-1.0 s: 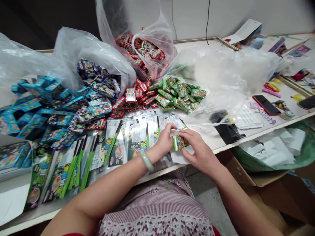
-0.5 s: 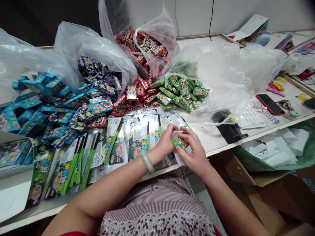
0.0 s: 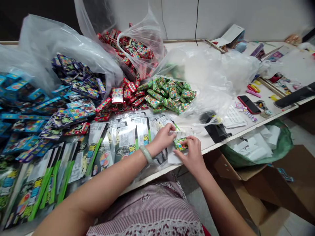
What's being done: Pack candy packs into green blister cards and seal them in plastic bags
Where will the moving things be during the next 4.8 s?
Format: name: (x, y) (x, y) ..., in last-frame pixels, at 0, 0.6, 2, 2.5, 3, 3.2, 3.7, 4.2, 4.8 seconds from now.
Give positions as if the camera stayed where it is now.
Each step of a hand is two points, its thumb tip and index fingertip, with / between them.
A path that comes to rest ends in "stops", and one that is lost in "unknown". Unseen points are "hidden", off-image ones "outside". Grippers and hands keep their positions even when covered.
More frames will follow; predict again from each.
green and black blister card in clear bag: hidden hidden (96, 151) (96, 177) (102, 197) (98, 208) (93, 211) (87, 221) (87, 218)
left hand: (175, 135)/(175, 132) (162, 134)/(163, 128) (84, 166)/(97, 148) (81, 171)/(96, 159) (81, 181)/(77, 156) (84, 195)/(82, 171) (77, 183)/(80, 175) (74, 184)/(76, 187) (79, 192)/(80, 191)
right hand: (176, 150)/(182, 145) (181, 150)/(180, 146) (98, 149)/(98, 151) (96, 172)/(103, 163) (116, 177)/(123, 149) (117, 175)/(114, 159) (108, 172)/(107, 168) (97, 177)/(101, 179) (107, 180)/(103, 180)

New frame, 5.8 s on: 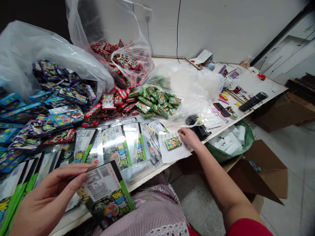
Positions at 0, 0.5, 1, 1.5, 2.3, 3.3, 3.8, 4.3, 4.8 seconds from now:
green and black blister card in clear bag: (103, 195) (106, 194) (105, 194) (104, 195) (88, 214) (91, 205) (73, 200) (56, 195) (39, 189)
green candy pack: hidden hidden hidden hidden hidden hidden (157, 108) (152, 114) (84, 155)
right hand: (181, 134)/(177, 132) (180, 135)/(176, 133) (179, 134)/(179, 133) (180, 138)/(180, 139) (98, 173)/(100, 175) (85, 178)/(95, 173) (153, 112)/(153, 109) (151, 111)/(154, 113) (98, 169)/(94, 165)

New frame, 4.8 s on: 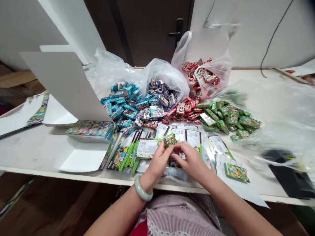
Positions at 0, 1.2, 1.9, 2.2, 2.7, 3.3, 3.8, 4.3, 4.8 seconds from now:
green and black blister card in clear bag: (149, 149) (164, 152) (161, 151) (161, 156) (159, 153) (149, 149) (148, 146) (151, 150) (148, 153)
green candy pack: (170, 140) (195, 145) (184, 147) (183, 157) (176, 150) hidden hidden hidden hidden
red candy pack: (181, 108) (181, 108) (181, 108) (181, 108) (181, 108) (181, 108) (175, 123) (181, 134) (178, 151)
left hand: (175, 146)/(175, 141) (167, 164)/(166, 141) (158, 163)/(161, 138) (157, 169)/(163, 144) (158, 166)/(160, 141) (147, 158)/(146, 136) (148, 157)/(146, 134) (150, 164)/(149, 138) (148, 166)/(147, 141)
right hand: (175, 154)/(174, 151) (189, 155)/(192, 136) (184, 156)/(178, 139) (187, 168)/(174, 150) (176, 165)/(172, 145) (182, 110)/(183, 105) (180, 125)/(174, 122) (184, 145)/(177, 142) (178, 158)/(178, 141)

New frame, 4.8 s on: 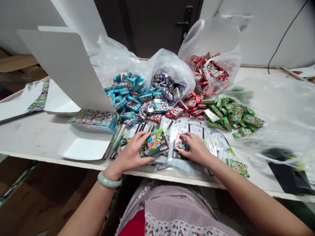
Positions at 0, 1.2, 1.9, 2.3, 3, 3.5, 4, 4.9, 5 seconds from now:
green and black blister card in clear bag: (152, 144) (155, 144) (142, 139) (141, 139) (155, 144) (160, 152) (148, 144) (135, 141) (138, 141)
red candy pack: (181, 144) (170, 135) hidden hidden hidden hidden hidden hidden hidden
purple candy pack: hidden hidden (173, 94) (176, 109) (185, 138) (179, 148) hidden hidden hidden
blue candy pack: (161, 105) (161, 105) (161, 105) (161, 105) (161, 105) (161, 105) (161, 105) (170, 111) (175, 119)
left hand: (152, 157)/(152, 133) (154, 158)/(154, 133) (143, 150)/(139, 127) (143, 150)/(138, 128) (154, 157)/(154, 133) (159, 166)/(161, 139) (150, 158)/(147, 134) (138, 151)/(132, 131) (141, 152)/(136, 131)
right hand: (181, 150)/(181, 134) (170, 152)/(167, 134) (173, 97)/(175, 90) (179, 107)/(177, 106) (184, 147)/(187, 131) (186, 157)/(172, 142) (163, 146)/(156, 135) (170, 112)/(171, 114) (176, 121)/(176, 118)

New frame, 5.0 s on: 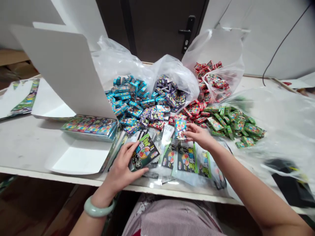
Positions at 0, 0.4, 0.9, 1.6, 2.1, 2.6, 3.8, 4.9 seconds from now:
green and black blister card in clear bag: (142, 153) (165, 159) (166, 159) (184, 197) (184, 201) (181, 195) (180, 193) (177, 193)
blue candy pack: (181, 128) (191, 141) (180, 147) (179, 165) (182, 170) (182, 166) (179, 164) (174, 164)
left hand: (145, 165)/(140, 142) (163, 174)/(164, 147) (166, 174)/(164, 148) (177, 184)/(173, 163) (178, 189)/(177, 168) (173, 185)/(172, 166) (171, 172)/(171, 167) (173, 166)/(172, 164)
right hand: (183, 131)/(182, 127) (195, 150)/(196, 134) (185, 157)/(182, 145) (190, 176)/(181, 167) (190, 180)/(179, 174) (195, 174)/(199, 165) (191, 168)/(190, 165) (180, 165)/(181, 166)

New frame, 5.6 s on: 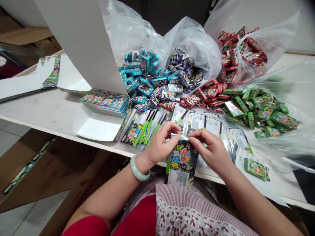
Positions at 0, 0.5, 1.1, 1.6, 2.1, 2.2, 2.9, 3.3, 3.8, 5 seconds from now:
green and black blister card in clear bag: (182, 164) (183, 164) (184, 163) (185, 164) (184, 168) (184, 167) (188, 166) (186, 168) (188, 168) (185, 166)
blue candy pack: (183, 138) (187, 138) hidden hidden (188, 139) (188, 139) (196, 141) (193, 142) (196, 144) (187, 141)
left hand: (180, 137)/(181, 136) (182, 146)/(186, 141) (185, 144)/(188, 137) (187, 146)/(187, 141) (189, 147)/(187, 144) (190, 147)/(187, 145) (194, 149)/(192, 145) (193, 149)/(190, 146) (192, 147)/(191, 145) (184, 139)/(184, 142)
right hand: (191, 138)/(188, 140) (191, 136)/(189, 139) (191, 134)/(189, 137) (190, 134)/(189, 136) (187, 138)/(193, 140) (189, 139)/(193, 142) (198, 142)/(201, 143) (197, 142)/(200, 144) (200, 149)/(200, 149) (197, 149)/(186, 145)

